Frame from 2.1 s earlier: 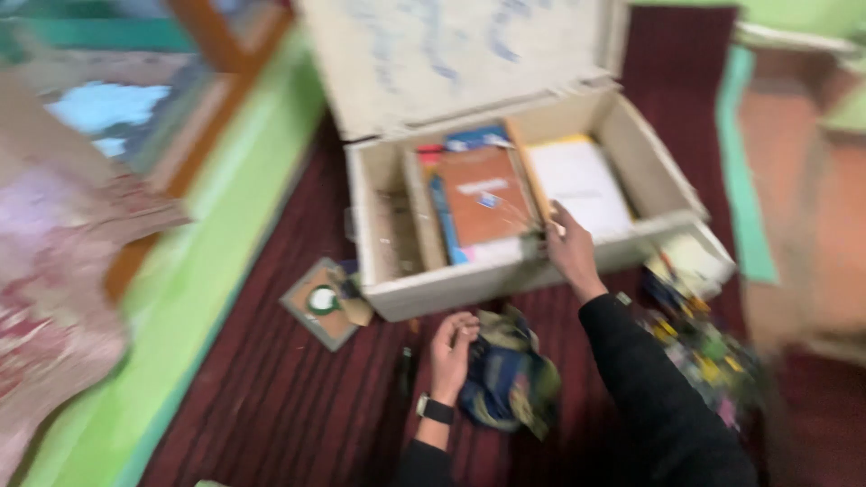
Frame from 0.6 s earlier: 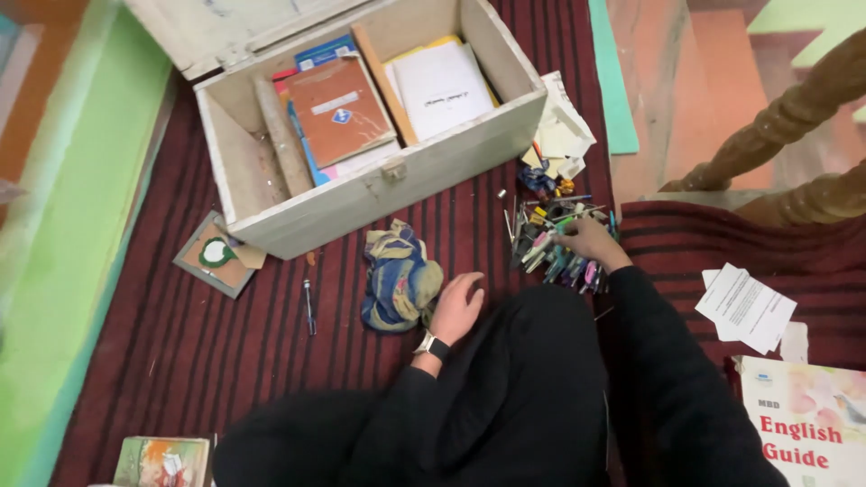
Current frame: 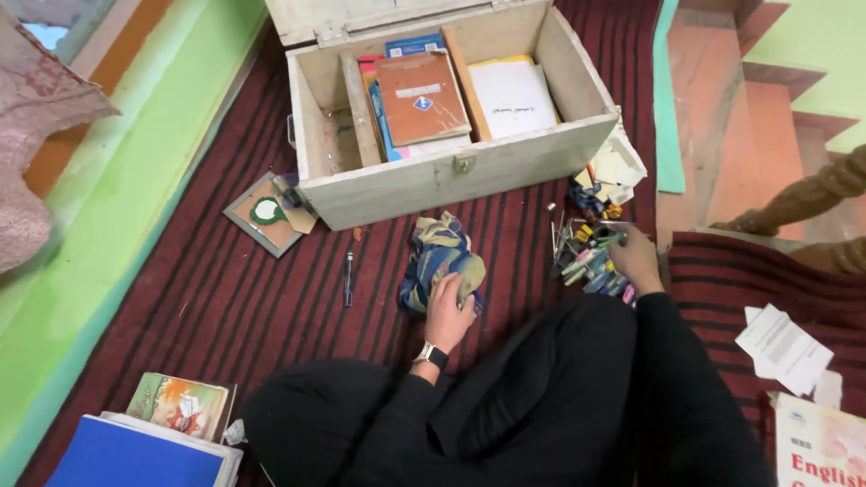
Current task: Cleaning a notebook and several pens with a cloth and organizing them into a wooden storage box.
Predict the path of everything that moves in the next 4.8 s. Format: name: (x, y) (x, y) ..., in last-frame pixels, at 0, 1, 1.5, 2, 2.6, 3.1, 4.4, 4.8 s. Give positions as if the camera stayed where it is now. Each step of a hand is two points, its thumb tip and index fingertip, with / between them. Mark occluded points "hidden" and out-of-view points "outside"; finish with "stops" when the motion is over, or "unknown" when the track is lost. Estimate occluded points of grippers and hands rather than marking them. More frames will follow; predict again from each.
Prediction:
blue and beige patterned cloth: (440, 264) (431, 330) (423, 292) (423, 293) (426, 304) (427, 295) (430, 302) (423, 276)
light blue pen: hidden (398, 279) (424, 278) (427, 283) (417, 293) (421, 291) (422, 291) (430, 286)
left hand: (471, 296)/(463, 275) (388, 295)/(391, 282) (408, 301)/(411, 290) stops
right hand: (610, 243)/(612, 225) (434, 326)/(435, 330) (421, 313)/(413, 294) (420, 311)/(411, 298) (442, 290)/(432, 276) (433, 302)/(423, 287) (450, 288)/(439, 272) (427, 308)/(413, 293)

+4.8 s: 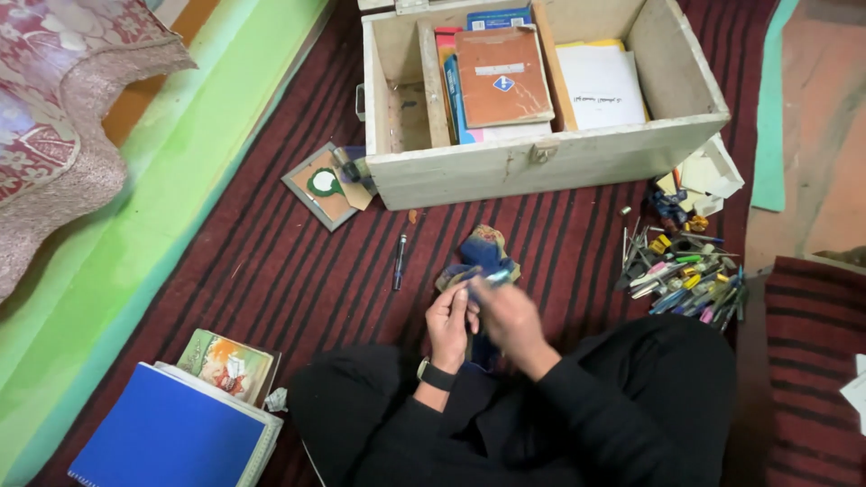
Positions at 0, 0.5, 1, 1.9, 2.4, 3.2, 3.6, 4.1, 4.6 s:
blue and beige patterned cloth: (482, 268) (482, 310) (483, 337) (487, 328) (485, 328) (494, 338) (491, 339) (499, 348) (499, 348)
light blue pen: (490, 280) (464, 276) (462, 283) (466, 296) (468, 279) (499, 289) (496, 288) (490, 292) (486, 304)
left hand: (463, 292)/(469, 281) (443, 285)/(449, 274) (450, 286)/(450, 276) (470, 299)/(468, 288) (449, 287)/(454, 275) (482, 302)/(485, 298) (479, 301)/(483, 300) (486, 302)/(481, 279) (490, 306)/(496, 289)
right hand: (485, 303)/(473, 286) (483, 251)/(482, 247) (492, 305)/(484, 292) (479, 304)/(466, 288) (507, 298)/(495, 280) (486, 299)/(489, 291) (491, 299)/(494, 297) (481, 288)/(484, 289) (484, 292)/(487, 311)

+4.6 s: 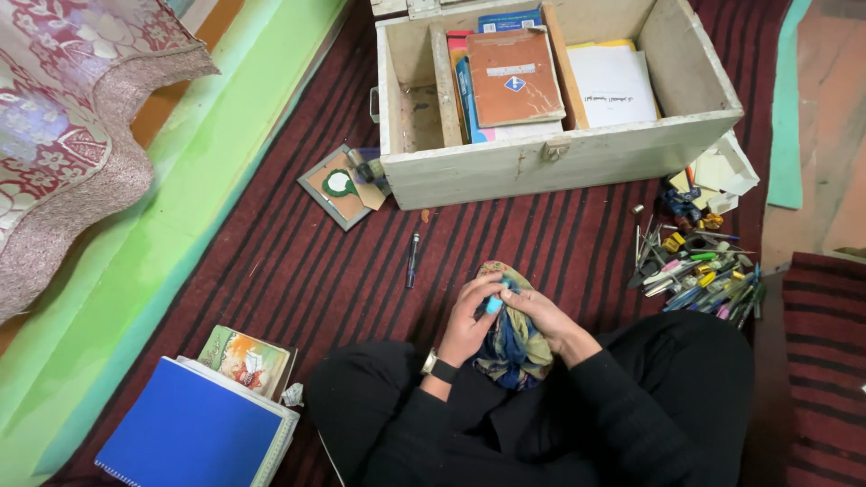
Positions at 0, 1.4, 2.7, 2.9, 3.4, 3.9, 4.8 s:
blue and beige patterned cloth: (513, 345) (499, 315) (504, 308) (498, 334) stops
light blue pen: (497, 300) (475, 297) (482, 285) (482, 288) (488, 281) (478, 284) (482, 285)
left hand: (501, 302)/(507, 285) (472, 308)/(488, 286) (469, 306)/(485, 282) (478, 302)/(488, 279) (491, 295)/(490, 287) (482, 294)/(483, 289) (484, 293)/(484, 289)
right hand: (495, 288)/(498, 307) (494, 314)/(476, 300) (488, 323)/(468, 305) (505, 297)/(489, 273) (498, 292)/(493, 273) (497, 302)/(492, 289) (497, 302)/(491, 291)

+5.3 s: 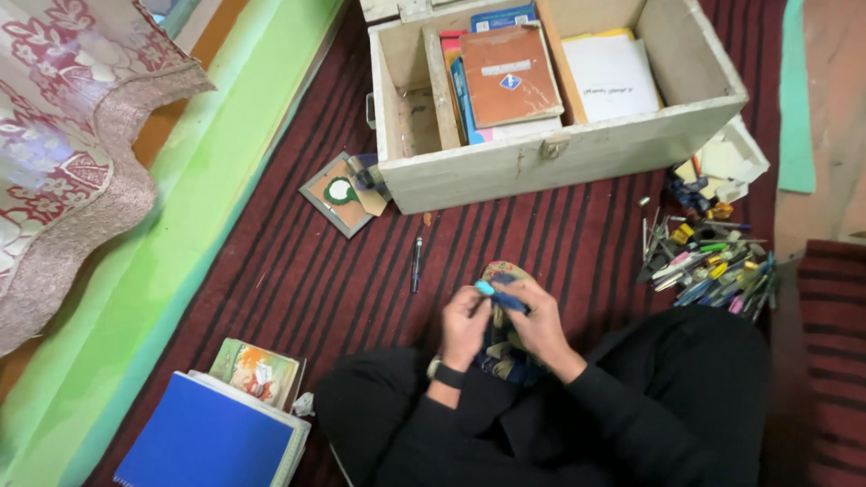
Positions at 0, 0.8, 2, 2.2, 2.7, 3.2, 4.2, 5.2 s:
light blue pen: (484, 288) (466, 288) (495, 281) (498, 282) (498, 288) (478, 293) (473, 296) (477, 309)
left hand: (488, 300)/(491, 293) (470, 290)/(466, 285) (490, 302)/(490, 275) (492, 301)/(493, 278) (498, 306)/(497, 280) (492, 307)/(485, 287) (484, 302)/(479, 293) (488, 310)/(490, 304)
right hand: (501, 300)/(494, 288) (500, 305)/(489, 288) (503, 288)/(504, 283) (509, 281)/(509, 277) (507, 291)/(507, 286) (495, 297)/(484, 280) (508, 306)/(502, 291) (497, 308)/(499, 301)

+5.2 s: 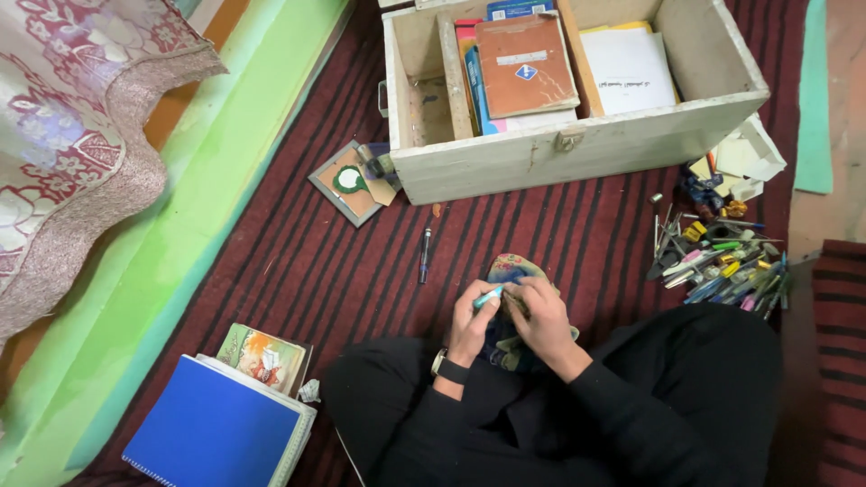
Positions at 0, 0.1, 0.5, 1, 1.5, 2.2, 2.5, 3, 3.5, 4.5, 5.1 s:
blue and beige patterned cloth: (509, 325) (509, 325) (513, 326) (513, 326) (511, 329) (512, 328) (515, 325) (515, 329) (513, 329) (523, 299) (523, 299)
light blue pen: (489, 298) (489, 294) (496, 289) (498, 283) (497, 283) (500, 285) (499, 287) (498, 289) (498, 290) (477, 281) (422, 114)
left hand: (499, 299)/(502, 293) (496, 294)/(502, 283) (500, 294)/(508, 273) (493, 293)/(501, 273) (495, 291)/(503, 270) (502, 292)/(511, 272) (497, 292)/(505, 270) (505, 295)/(505, 267) (503, 302)/(501, 265) (478, 283)/(476, 270) (397, 214)/(397, 200)
right hand: (508, 298)/(510, 291) (507, 297)/(506, 289) (524, 287)/(518, 268) (502, 300)/(501, 293) (515, 288)/(510, 279) (512, 299)/(503, 288) (525, 281)/(520, 271) (525, 284)/(521, 276) (509, 302)/(500, 291) (492, 292)/(485, 271) (419, 123)/(432, 117)

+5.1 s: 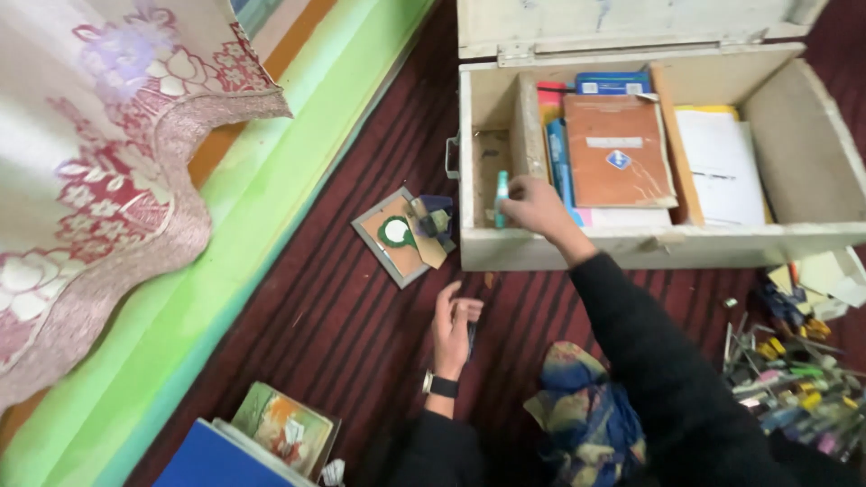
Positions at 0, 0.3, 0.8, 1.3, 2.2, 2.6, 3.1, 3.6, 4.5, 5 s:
light blue pen: (502, 199) (481, 198) hidden hidden (476, 197) stops
ballpoint pen with blue cap: hidden hidden hidden hidden hidden hidden hidden hidden (705, 383) (560, 358)
left hand: (459, 303)/(458, 284) (458, 290)/(460, 279) (454, 282)/(459, 277) (458, 286)/(464, 282) (702, 421)/(713, 412) (730, 401)/(733, 389) (727, 404)/(731, 395) (721, 416)/(724, 408) (680, 405)/(689, 389) (538, 389)/(549, 366)
right hand: (494, 204)/(505, 195) (479, 193)/(490, 196) (468, 197)/(478, 202) (497, 161)/(483, 159) (775, 399)/(771, 388) (785, 413)/(779, 392) (772, 413)/(764, 400) (795, 430)/(793, 438) (683, 422)/(677, 421) (560, 433)/(566, 391)

